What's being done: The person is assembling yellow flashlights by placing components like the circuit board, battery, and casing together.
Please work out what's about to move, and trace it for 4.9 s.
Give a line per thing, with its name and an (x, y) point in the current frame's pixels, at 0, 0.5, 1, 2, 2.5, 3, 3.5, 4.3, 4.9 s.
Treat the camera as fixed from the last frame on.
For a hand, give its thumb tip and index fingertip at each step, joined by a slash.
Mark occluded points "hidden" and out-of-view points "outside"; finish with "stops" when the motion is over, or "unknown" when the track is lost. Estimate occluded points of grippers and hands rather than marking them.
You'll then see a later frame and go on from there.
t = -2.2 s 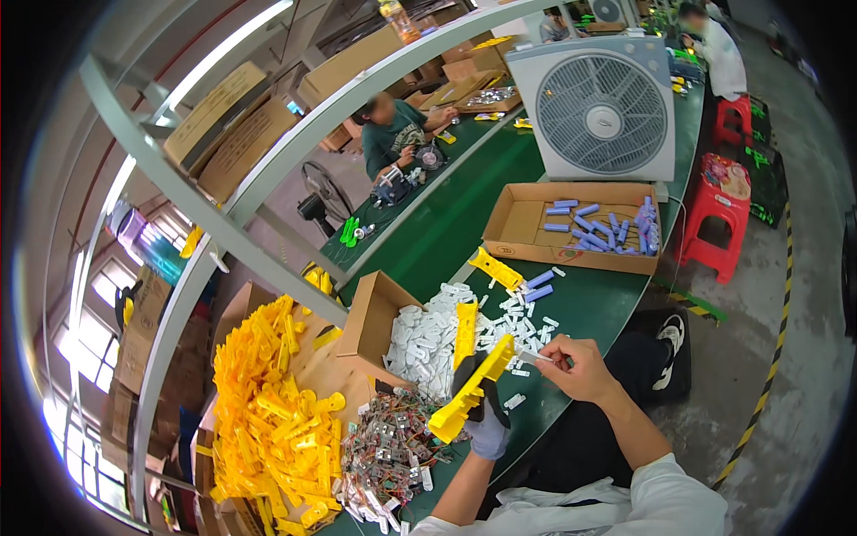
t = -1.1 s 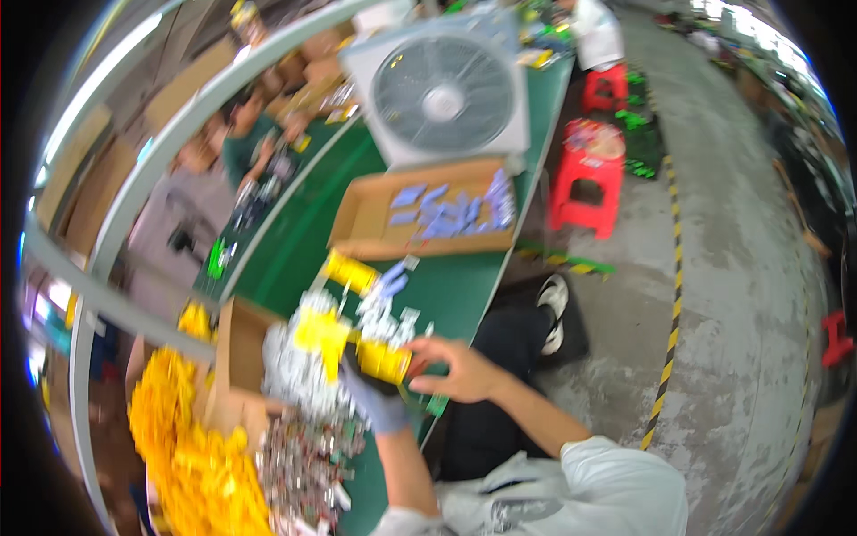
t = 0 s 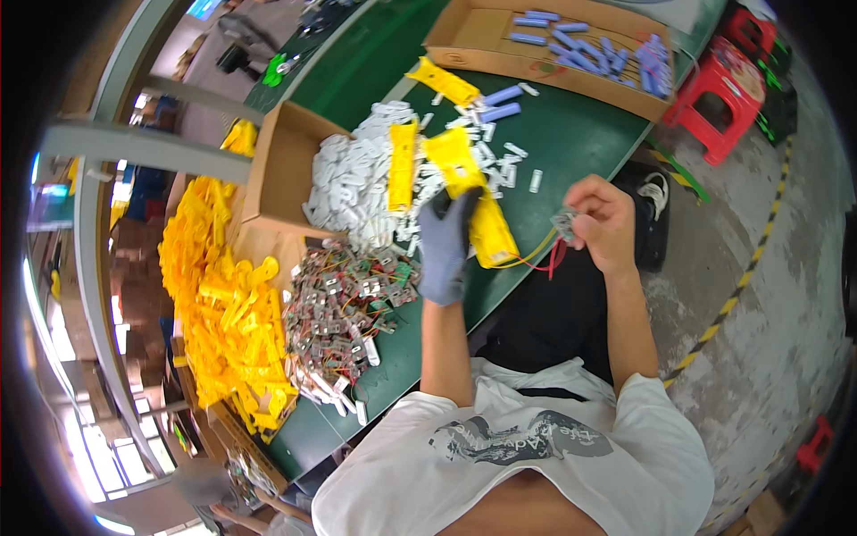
yellow flashlight casing: (471, 196) (520, 225) (524, 225) (530, 211) (539, 215) (540, 219) (541, 221) (522, 223) (523, 227)
green circuit board with wires: (565, 225) hidden hidden (537, 210) (542, 198) (544, 197) (544, 199) (519, 203) (519, 204)
left hand: (476, 189)/(480, 185) (521, 223)/(527, 205) (524, 220)/(521, 197) (510, 211)/(510, 182) (530, 218)/(524, 185) (524, 221)/(523, 194) (527, 225)/(520, 196) (513, 213)/(509, 210) (506, 215)/(501, 210)
right hand: (570, 226)/(567, 209) (524, 191)/(537, 207) (511, 265)/(535, 257) (537, 185)/(549, 209) (543, 170)/(552, 197) (550, 170)/(557, 196) (546, 168)/(560, 201) (535, 190)/(547, 209) (535, 198)/(542, 208)

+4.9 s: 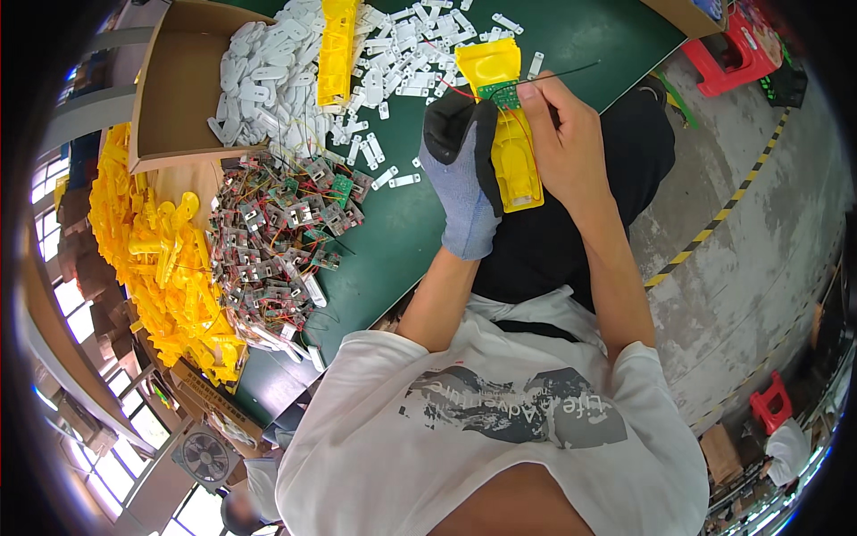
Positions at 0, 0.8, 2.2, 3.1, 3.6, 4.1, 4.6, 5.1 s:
yellow flashlight casing: (505, 126) (483, 133) (497, 159) (499, 159) (487, 147) (483, 148) (488, 153) (481, 158)
green circuit board with wires: (501, 95) (443, 107) hidden hidden hidden hidden hidden hidden
small white plastic strip: (536, 64) (536, 64) (544, 80) (536, 110) (531, 129) (526, 127) hidden hidden
purple cylindrical battery: outside outside outside outside outside outside (502, 140) (501, 146)
left hand: (482, 109)/(474, 102) (508, 205)/(522, 165) (485, 179)/(478, 166) (489, 179)/(478, 166) (479, 172)/(468, 158) (476, 170)/(471, 159) (466, 180)/(458, 151) (464, 174)/(459, 147)
right hand: (526, 90)/(532, 103) (515, 178)/(514, 115) (551, 69)/(558, 61) (566, 159)/(540, 139) (550, 131)/(539, 109) outside (517, 155)/(509, 131) (531, 157)/(493, 148)

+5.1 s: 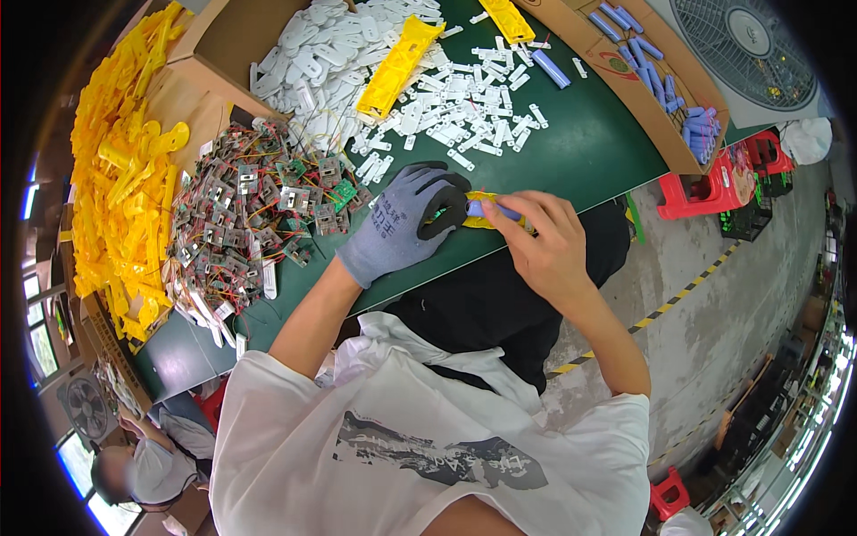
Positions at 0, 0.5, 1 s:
yellow flashlight casing: (471, 214) (460, 204) (382, 253)
green circuit board with wires: hidden (445, 194) (370, 236)
purple cylindrical battery: (493, 210) (491, 214) (411, 285)
left hand: (450, 222)/(458, 198) (452, 302)/(440, 262) (411, 242)/(339, 199)
right hand: (511, 227)/(487, 209) (493, 238)/(496, 195) (423, 301)/(425, 272)

